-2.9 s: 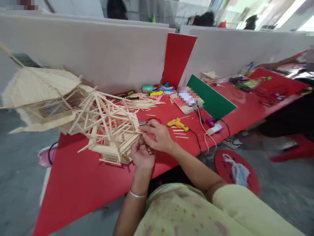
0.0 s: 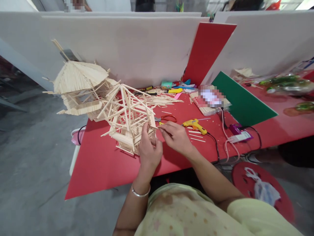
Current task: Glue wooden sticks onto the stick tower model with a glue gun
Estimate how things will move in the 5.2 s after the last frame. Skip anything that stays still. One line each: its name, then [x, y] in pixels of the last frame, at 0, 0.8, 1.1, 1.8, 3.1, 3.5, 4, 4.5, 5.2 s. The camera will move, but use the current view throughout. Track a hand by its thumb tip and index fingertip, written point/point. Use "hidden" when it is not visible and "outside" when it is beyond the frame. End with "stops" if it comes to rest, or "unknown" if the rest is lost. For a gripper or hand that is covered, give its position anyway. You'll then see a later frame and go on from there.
left hand: [157, 140]/[147, 123] [154, 138]/[156, 127] [154, 138]/[155, 127] [155, 137]/[156, 127] [156, 137]/[156, 127] [157, 137]/[156, 126] [158, 139]/[153, 126] [156, 141]/[151, 129] [159, 146]/[160, 142]
right hand: [163, 131]/[157, 129] [164, 130]/[158, 129] [164, 131]/[158, 129] [166, 131]/[161, 129] [162, 133]/[157, 129] [162, 134]/[158, 128] [163, 134]/[158, 128] [163, 135]/[161, 124] [170, 131]/[165, 123]

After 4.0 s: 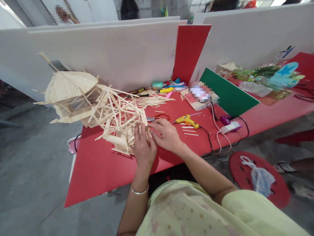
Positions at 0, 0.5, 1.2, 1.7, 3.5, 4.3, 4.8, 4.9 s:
wooden stick tower with open roof frame: [122, 122] [122, 122] [122, 122] [122, 122] [121, 132] [117, 136] [119, 133] [119, 132]
left hand: [150, 137]/[143, 125] [147, 139]/[141, 127] [150, 143]/[151, 139] [131, 158]/[128, 156] [147, 162]/[147, 154] [129, 167]/[113, 166] unknown
right hand: [153, 131]/[148, 126] [153, 132]/[150, 122] [158, 127]/[153, 121] [156, 140]/[153, 136] [152, 137]/[151, 127] [149, 157]/[143, 151] [147, 167]/[137, 158] [148, 161]/[140, 157]

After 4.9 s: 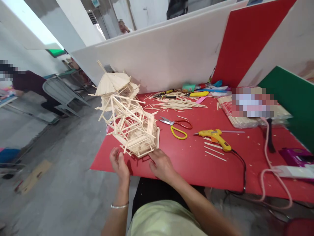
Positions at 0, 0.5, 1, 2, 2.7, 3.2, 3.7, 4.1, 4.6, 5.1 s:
wooden stick tower with open roof frame: [132, 128] [133, 122] [128, 128] [124, 129] stops
short wooden stick: [136, 134] [136, 134] [136, 134] [138, 135] [143, 130] [169, 142] [172, 143] [166, 130] [168, 133] [167, 129]
left hand: [122, 153]/[117, 147] [126, 146]/[126, 143] [125, 165]/[124, 161] [148, 146]/[145, 135] [148, 139]/[152, 141] [164, 144]/[166, 146] [168, 148]/[169, 144] [169, 139]/[166, 134] [165, 130]/[166, 133] [164, 130]/[161, 125]
right hand: [150, 164]/[144, 156] [145, 163]/[140, 159] [137, 166]/[132, 153] [149, 134]/[155, 139] [153, 130]/[157, 138] [171, 144]/[175, 150] [174, 144]/[178, 148] [170, 131]/[172, 133] [170, 130]/[171, 132] [177, 111]/[178, 111]

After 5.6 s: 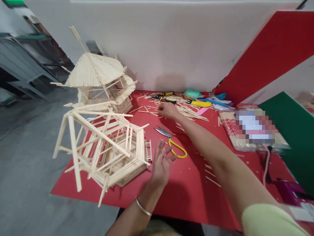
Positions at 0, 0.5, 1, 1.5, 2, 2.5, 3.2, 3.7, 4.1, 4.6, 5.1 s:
short wooden stick: hidden hidden [177, 179] [148, 172] [142, 166] [140, 171] [140, 171] [137, 176] stops
left hand: [164, 148]/[163, 141] [167, 150]/[170, 146] [173, 191]/[171, 174] [143, 185]/[147, 175] [141, 172]/[146, 180] [146, 175]/[146, 176] [148, 177]/[148, 170] [147, 185]/[147, 180] [146, 188]/[147, 181] stops
right hand: [160, 111]/[160, 111] [144, 105]/[145, 105] [185, 182]/[181, 178] [156, 180]/[153, 170] [144, 169]/[142, 160] [140, 171]/[142, 167] [139, 171]/[143, 168] [139, 177]/[143, 174] [139, 179]/[144, 177] [139, 179]/[138, 175] [141, 178]/[139, 175]

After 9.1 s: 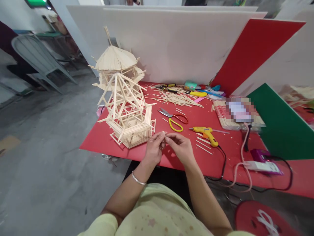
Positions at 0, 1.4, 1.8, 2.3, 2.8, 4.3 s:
short wooden stick: [165, 134] hidden hidden [151, 135] [146, 136] [147, 129]
yellow glue gun: [206, 133] [206, 133] [206, 133] [206, 131] [163, 117] [152, 117]
left hand: [164, 133]/[165, 134] [145, 133]/[146, 133] [144, 133]/[143, 133] [154, 137]/[151, 138] [146, 134]/[148, 139] [150, 131]/[151, 136]
right hand: [167, 139]/[165, 137] [177, 130]/[176, 127] [197, 121]/[196, 120] [209, 137]/[211, 136] [172, 122]/[171, 124] [160, 122]/[165, 128]

